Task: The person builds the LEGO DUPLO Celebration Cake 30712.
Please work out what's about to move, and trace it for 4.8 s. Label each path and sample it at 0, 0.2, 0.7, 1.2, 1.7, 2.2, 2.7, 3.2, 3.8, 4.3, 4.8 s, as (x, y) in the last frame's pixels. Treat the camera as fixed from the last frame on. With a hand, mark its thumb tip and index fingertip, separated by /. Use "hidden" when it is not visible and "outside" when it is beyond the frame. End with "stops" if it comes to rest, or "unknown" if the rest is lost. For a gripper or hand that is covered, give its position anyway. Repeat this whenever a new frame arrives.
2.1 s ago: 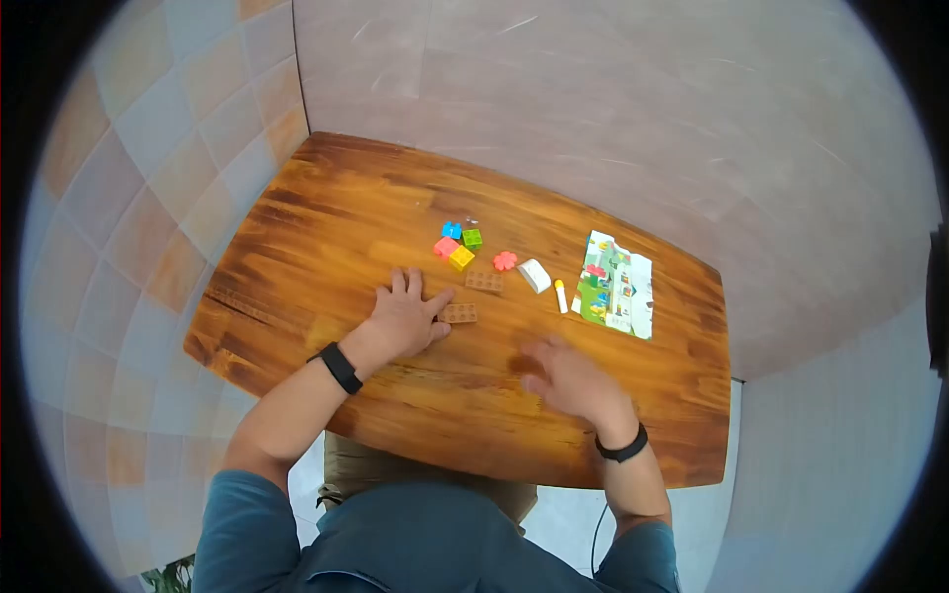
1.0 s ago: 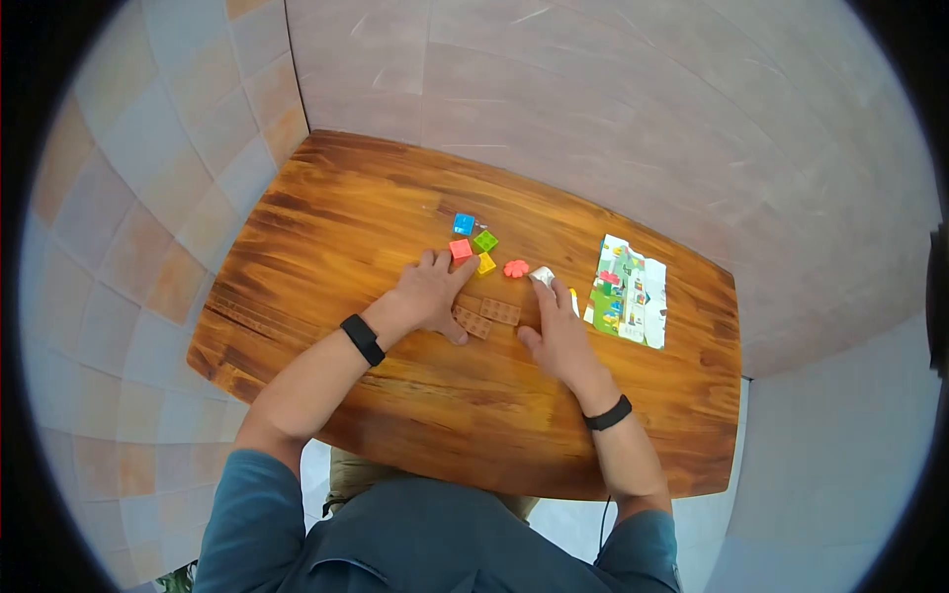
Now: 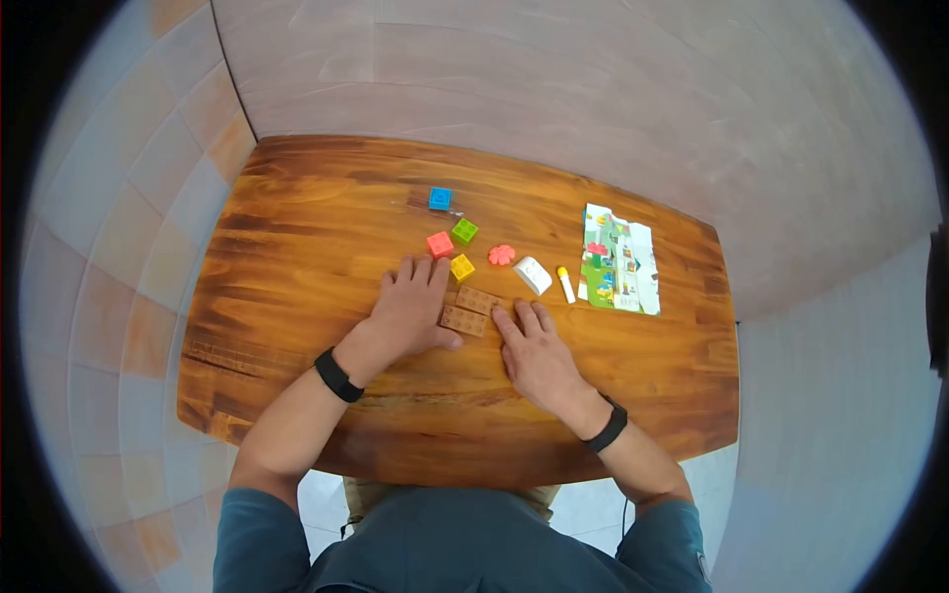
brown 2x4 plate: (464, 320) (462, 321) (463, 320) (466, 322) (480, 359) (490, 343) (483, 333) stops
brown 2x4 plate: (477, 301) (470, 299) (458, 287) (467, 279) stops
yellow square brick: (461, 267) (461, 267) (461, 267) (461, 267) (461, 267) (461, 267) (461, 267) (461, 267) (453, 250) (466, 253) (509, 293)
left hand: (454, 341)/(439, 256) (453, 343)/(437, 258) (454, 339)/(432, 265) (454, 337)/(437, 282) (468, 367)/(462, 318) (478, 355)/(460, 282) (474, 349)/(456, 281) stops
right hand: (507, 345)/(501, 306) (502, 340)/(495, 300) (493, 323)/(490, 283) (492, 325)/(492, 287) (492, 373)/(489, 334) (504, 354)/(496, 321) (503, 334)/(499, 302) (455, 246)/(449, 229) (460, 253)/(451, 234) (478, 263)/(457, 224) (516, 299)/(502, 274)

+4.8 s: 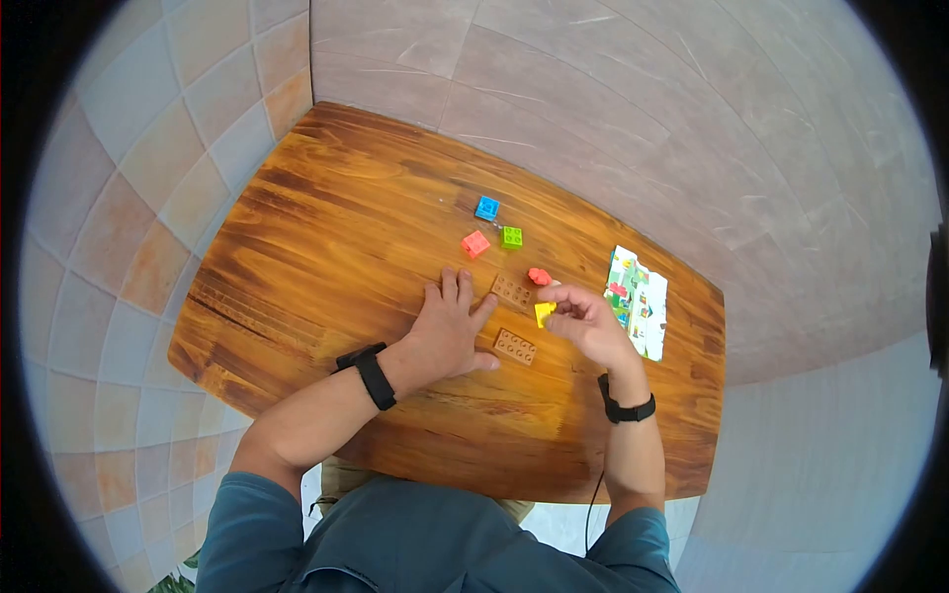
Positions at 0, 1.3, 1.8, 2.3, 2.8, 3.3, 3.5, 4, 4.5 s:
yellow square brick: (544, 313) (544, 348) (549, 346) (543, 354) (550, 340) stops
right hand: (547, 320)/(538, 294) (556, 367)/(561, 332) (550, 357)/(557, 337) (553, 360)/(551, 334) (549, 349)/(555, 343) (553, 340)/(561, 347) (564, 332)/(561, 348) (534, 265)/(539, 258) (511, 246)/(513, 225)

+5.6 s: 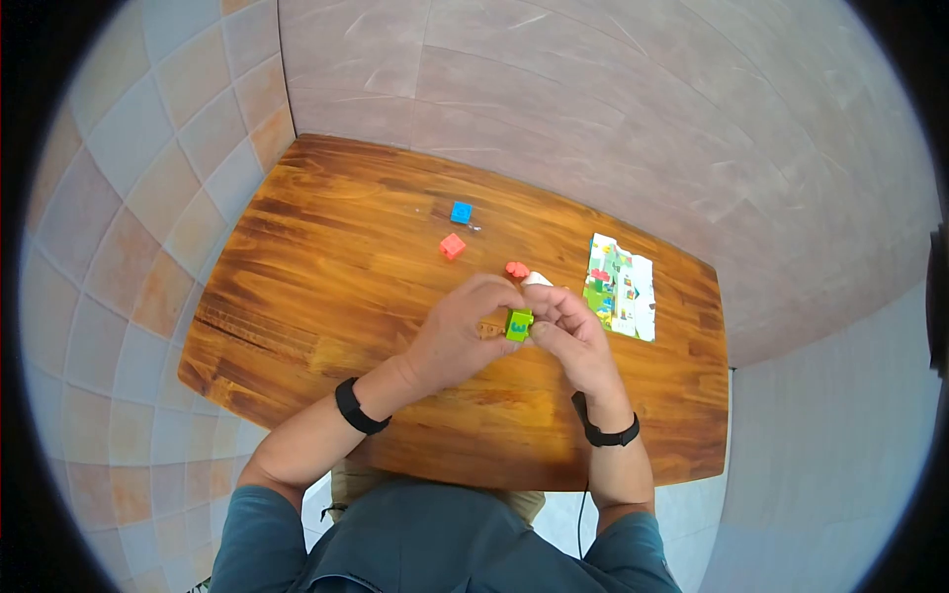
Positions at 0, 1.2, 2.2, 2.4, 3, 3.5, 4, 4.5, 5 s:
green square brick: (519, 325) (549, 361) (555, 353) stops
blue square brick: (461, 213) (461, 213) (462, 210) (463, 208) (523, 330) (536, 354) (535, 361) (528, 368) (525, 388)
coral square brick: (452, 246) (457, 247) (453, 279) stops
left hand: (516, 337)/(520, 301) (455, 254)/(460, 226) (471, 216)/(460, 190) (467, 216)/(458, 200) (522, 308)/(535, 318) (532, 369)/(548, 319) (534, 342)/(542, 330) (526, 332)/(538, 354) (528, 353)/(535, 359)
right hand: (533, 324)/(528, 283) (553, 369)/(544, 341) (556, 362)/(554, 332) (556, 359)/(555, 331) (539, 360)/(551, 318) (528, 378)/(546, 326) (528, 381)/(546, 332) (529, 384)/(532, 342) (521, 400)/(524, 366)

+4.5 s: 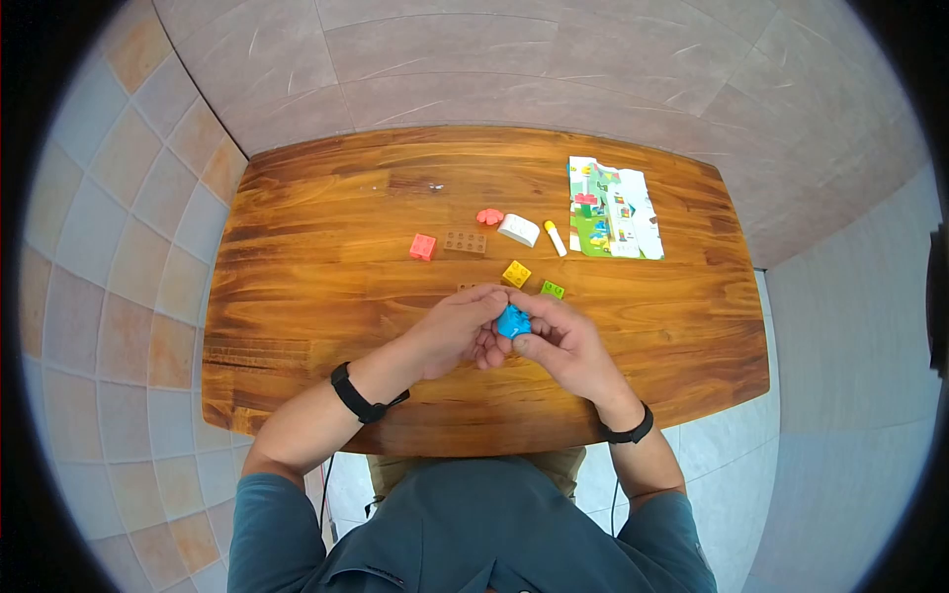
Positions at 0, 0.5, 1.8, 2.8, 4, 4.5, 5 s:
brown 2x4 plate: (470, 288) (470, 288) (449, 313) (483, 315) hidden hidden hidden
blue square brick: (513, 322) (515, 344) (461, 310) (469, 311) stops
coral square brick: (423, 248) (423, 248) (423, 248) (420, 253) (492, 309) stops
left hand: (500, 284)/(522, 304) (509, 306)/(523, 310) (452, 330)/(449, 301) (459, 327)/(458, 299) stops
right hand: (516, 340)/(508, 293) (510, 360)/(502, 322) (468, 322)/(452, 292) (429, 243)/(407, 230) (495, 318)/(490, 299) (517, 286)/(504, 257) (552, 289)/(551, 256)

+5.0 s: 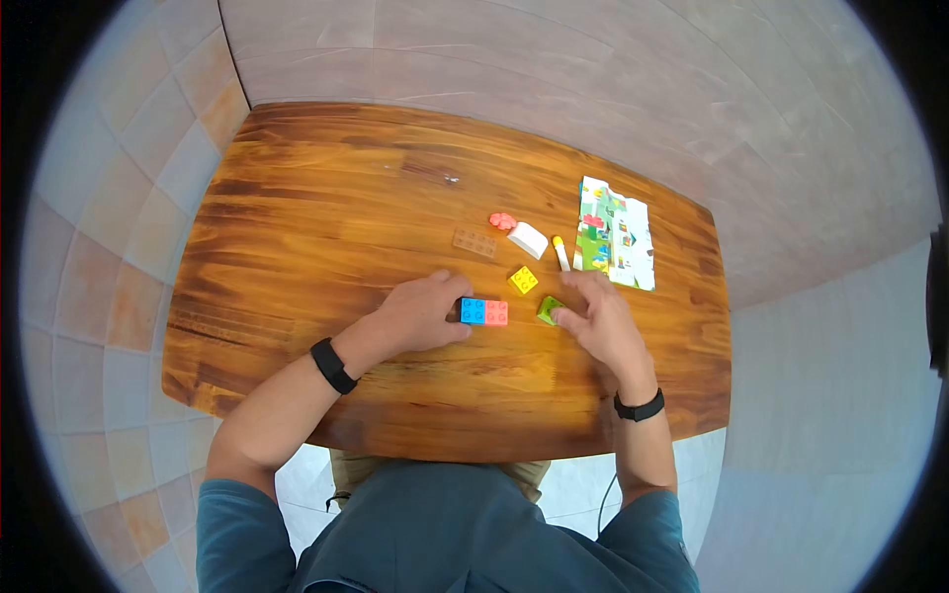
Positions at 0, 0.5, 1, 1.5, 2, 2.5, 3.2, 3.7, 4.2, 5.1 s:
yellow square brick: (523, 279) (523, 279) (523, 279) (523, 279) (523, 279) (523, 279) (523, 279) (520, 287) (530, 293) (529, 298)
green square brick: (550, 310) (553, 318) (557, 312) (548, 326) (539, 326) (539, 321) (474, 310) stops
right hand: (559, 306)/(563, 273) (556, 327)/(553, 304) (556, 315)/(551, 292) (544, 339)/(550, 295) (547, 346)/(554, 322) (540, 336)/(533, 306) (480, 322)/(474, 295) (532, 293)/(515, 270) (535, 304)/(527, 270) (523, 304)/(527, 284)

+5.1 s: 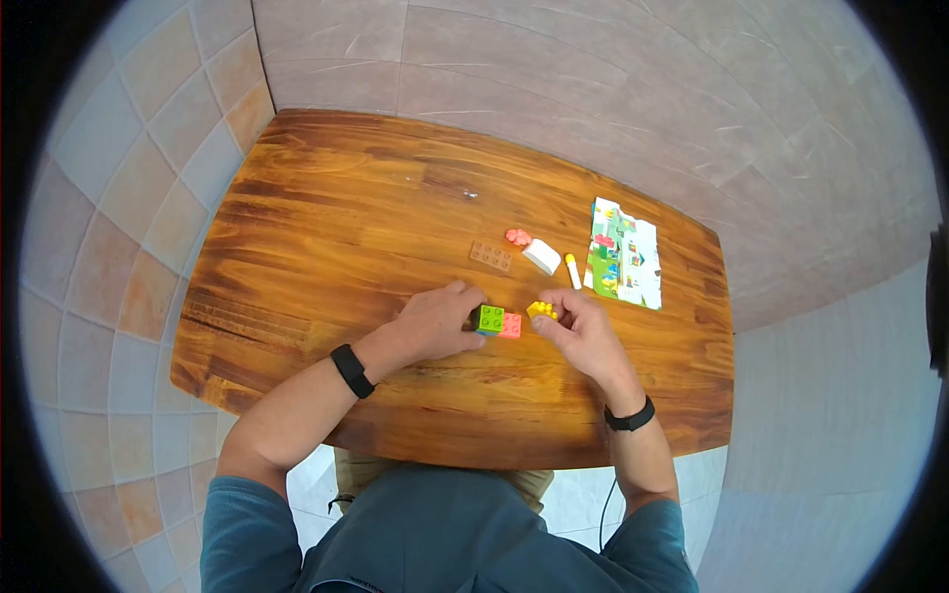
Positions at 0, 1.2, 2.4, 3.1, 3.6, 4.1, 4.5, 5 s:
yellow square brick: (541, 311) (552, 328) stops
green square brick: (491, 319) (490, 319) (522, 377) (526, 371) (528, 371) (532, 373) stops
blue square brick: (488, 332) (486, 332) (487, 326) (496, 332) (504, 323) (500, 321) (504, 320) (510, 318)
coral square brick: (510, 325) (509, 326) (509, 334) (510, 313) (525, 324) (512, 332) (518, 338) (534, 323)
left hand: (480, 339)/(478, 306) (479, 339)/(479, 304) (471, 343)/(475, 312) (480, 337)/(506, 285) (486, 333)/(521, 285) (491, 318)/(510, 311) (504, 322)/(520, 317) (512, 340)/(518, 311)
right hand: (535, 316)/(540, 298) (536, 329)/(538, 296) (535, 383)/(517, 366) (532, 381)/(523, 354) (523, 388)/(522, 351) (530, 387)/(530, 353) stops

